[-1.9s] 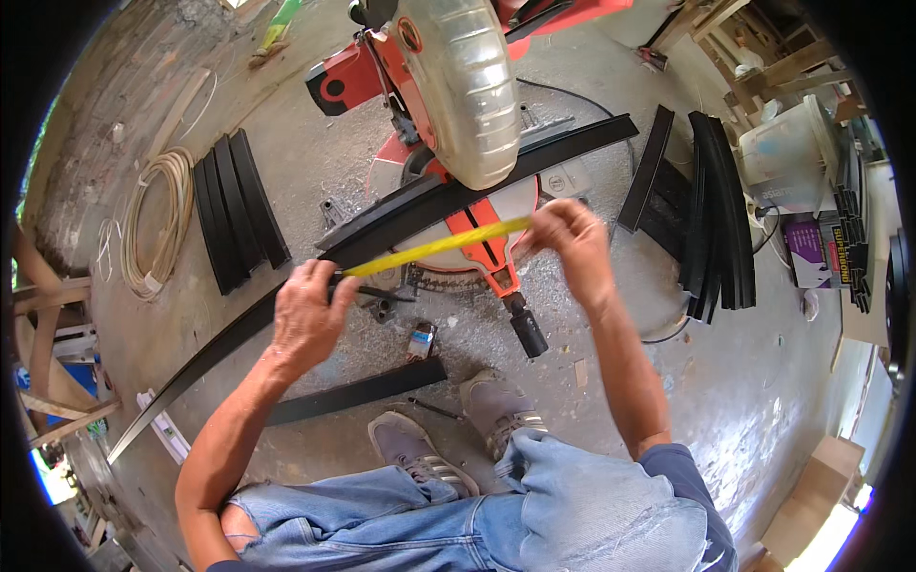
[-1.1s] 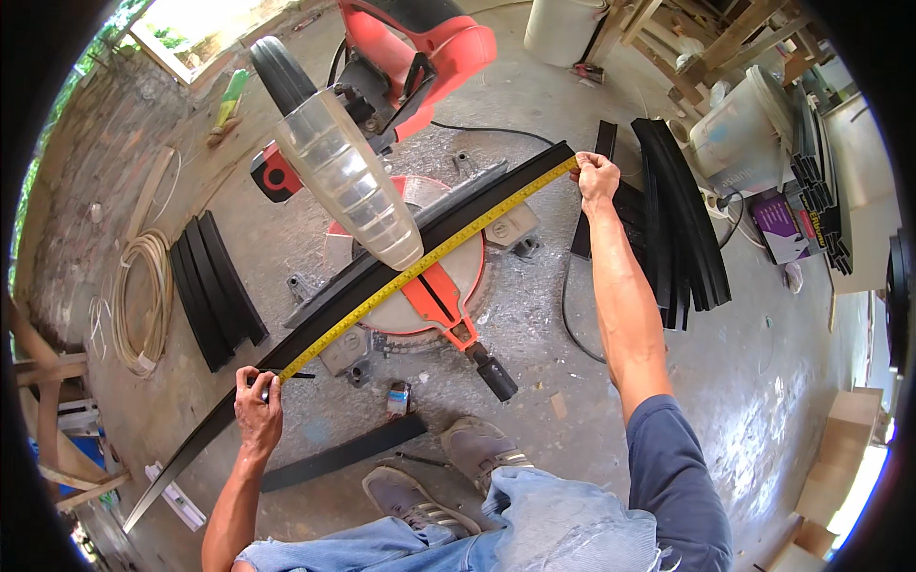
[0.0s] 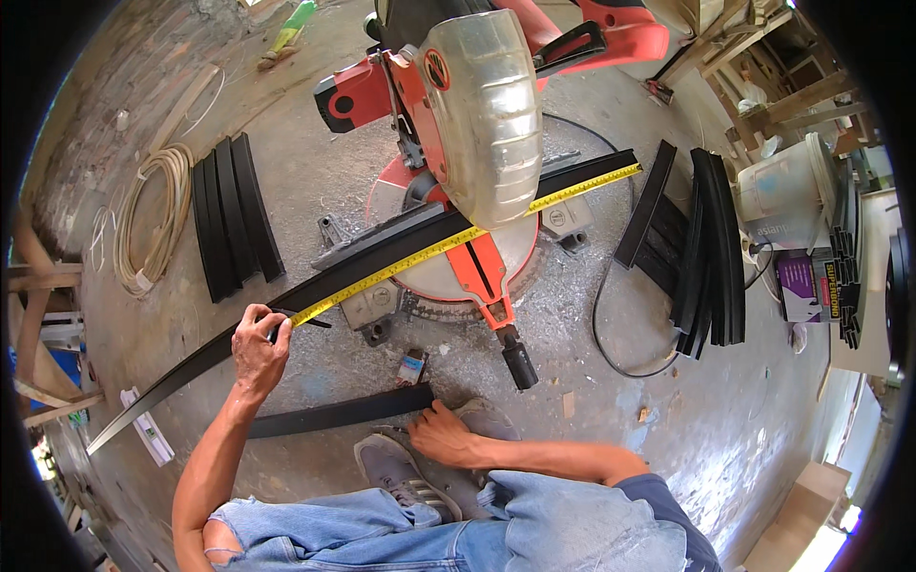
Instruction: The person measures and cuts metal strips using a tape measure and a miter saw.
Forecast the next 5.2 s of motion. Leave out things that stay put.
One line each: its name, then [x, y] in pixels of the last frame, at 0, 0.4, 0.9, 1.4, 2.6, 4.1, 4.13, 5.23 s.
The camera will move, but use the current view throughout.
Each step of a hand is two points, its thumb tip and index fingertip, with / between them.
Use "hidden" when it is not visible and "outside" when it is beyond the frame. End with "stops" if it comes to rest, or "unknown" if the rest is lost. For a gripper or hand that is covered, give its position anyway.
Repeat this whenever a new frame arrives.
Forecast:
thin black marking pen: [468, 342] [513, 252] hidden hidden hidden hidden hidden hidden
right hand: [422, 439]/[422, 429] [509, 279]/[501, 282] [472, 220]/[466, 212] [457, 227]/[448, 212] [457, 227]/[456, 217] [459, 229]/[451, 215] [459, 229]/[450, 214] [456, 226]/[466, 224]

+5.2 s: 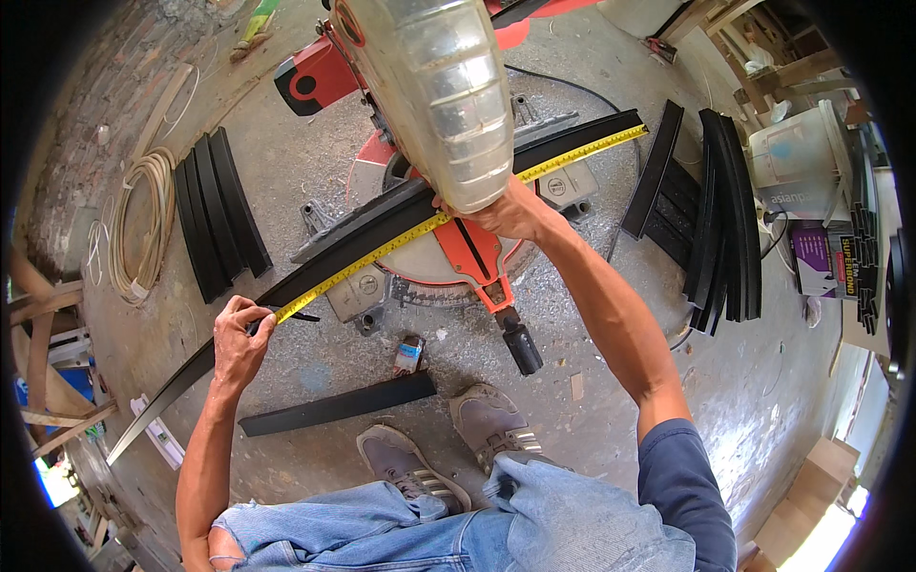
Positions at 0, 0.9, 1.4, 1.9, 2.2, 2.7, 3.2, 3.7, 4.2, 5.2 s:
tape measure with yellow blade: [259, 322] [259, 322] [259, 323] [260, 322] [269, 344] [305, 434] [333, 437] [334, 448] stops
thin black marking pen: hidden hidden hidden hidden [557, 205] [500, 301] [454, 373] [422, 422] stops
left hand: [272, 320]/[269, 315] [271, 320]/[268, 316] [271, 319]/[268, 314] [271, 319]/[269, 314] [288, 339]/[288, 335] [316, 436]/[315, 432] [350, 438]/[326, 418] [281, 347]/[255, 310] [338, 283]/[309, 267] [346, 279]/[302, 268]
right hand: [446, 201]/[458, 198] [449, 204]/[435, 185] [446, 201]/[431, 180] [450, 202]/[438, 189] [573, 203]/[549, 198] [429, 442]/[446, 432] [423, 404]/[430, 399] [564, 148]/[575, 161] [565, 139]/[563, 158] [578, 136]/[574, 155]

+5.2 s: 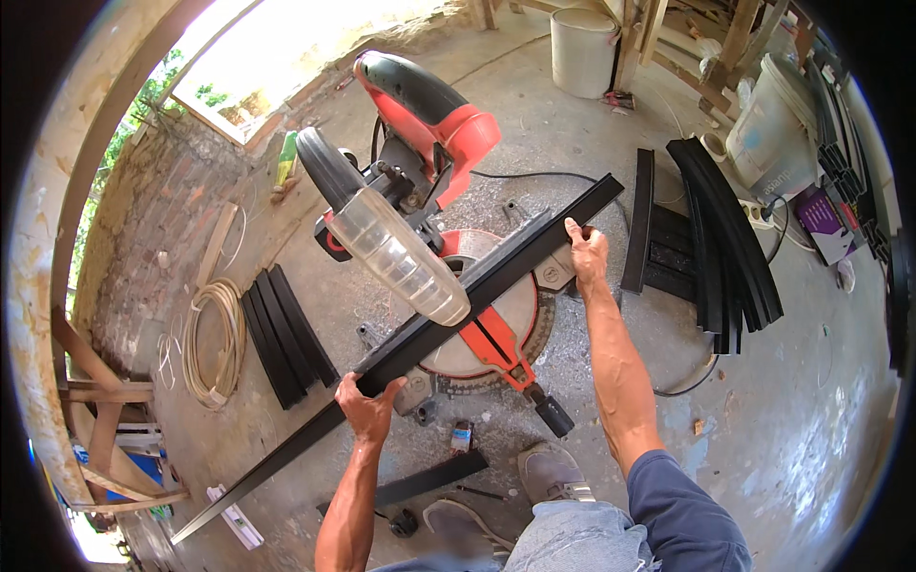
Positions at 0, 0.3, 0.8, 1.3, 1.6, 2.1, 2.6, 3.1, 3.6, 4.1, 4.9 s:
long black metal strip: [389, 363] [396, 358] [383, 371] [364, 384] [347, 403] [328, 427] [327, 434] [325, 436] [329, 431] [334, 424] [361, 390]
red and black miter saw: [405, 240] [405, 240] [405, 240] [426, 250] [468, 287] [469, 312] [474, 313] [475, 312] [476, 316] [475, 313] [446, 272]
left hand: [402, 381]/[364, 376] [413, 373]/[369, 361] [446, 342]/[435, 328] [439, 342]/[427, 328] [430, 346]/[412, 328] [417, 360]/[401, 341] [416, 362]/[400, 344] [417, 362]/[404, 345] [416, 362]/[404, 346] [415, 357]/[404, 343] [447, 349]/[437, 331]
right hand: [568, 219]/[572, 235] [566, 219]/[571, 237] [561, 155]/[576, 168] [425, 142]/[440, 127] [523, 277]/[533, 201] [531, 321]/[537, 246] [533, 317]/[539, 244] [534, 314]/[539, 248] [537, 321]/[537, 250] [535, 314]/[548, 240] [538, 207]/[523, 262]

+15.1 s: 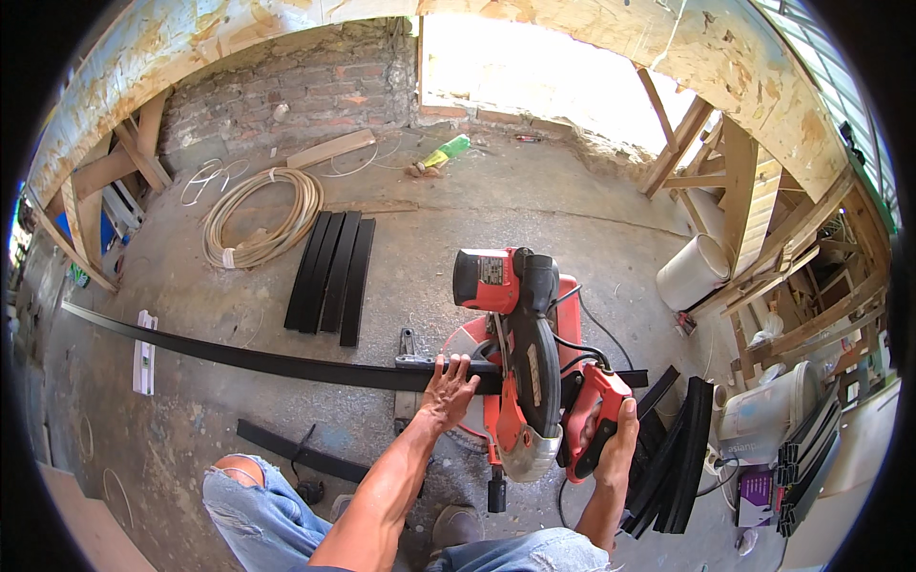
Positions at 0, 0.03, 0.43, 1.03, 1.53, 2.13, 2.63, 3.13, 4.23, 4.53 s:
red and black miter saw: [532, 365] [532, 365] [532, 364] [532, 366] [531, 368] [530, 367] [531, 367] [529, 368] [532, 353] [548, 344]
right hand: [641, 401]/[593, 415] [641, 401]/[593, 415] [641, 399]/[594, 411] [639, 403]/[593, 415] [636, 413]/[589, 423] [637, 410]/[589, 422] [637, 409]/[591, 419] [634, 413]/[588, 425] [633, 376]/[595, 391] [635, 286]/[613, 313]

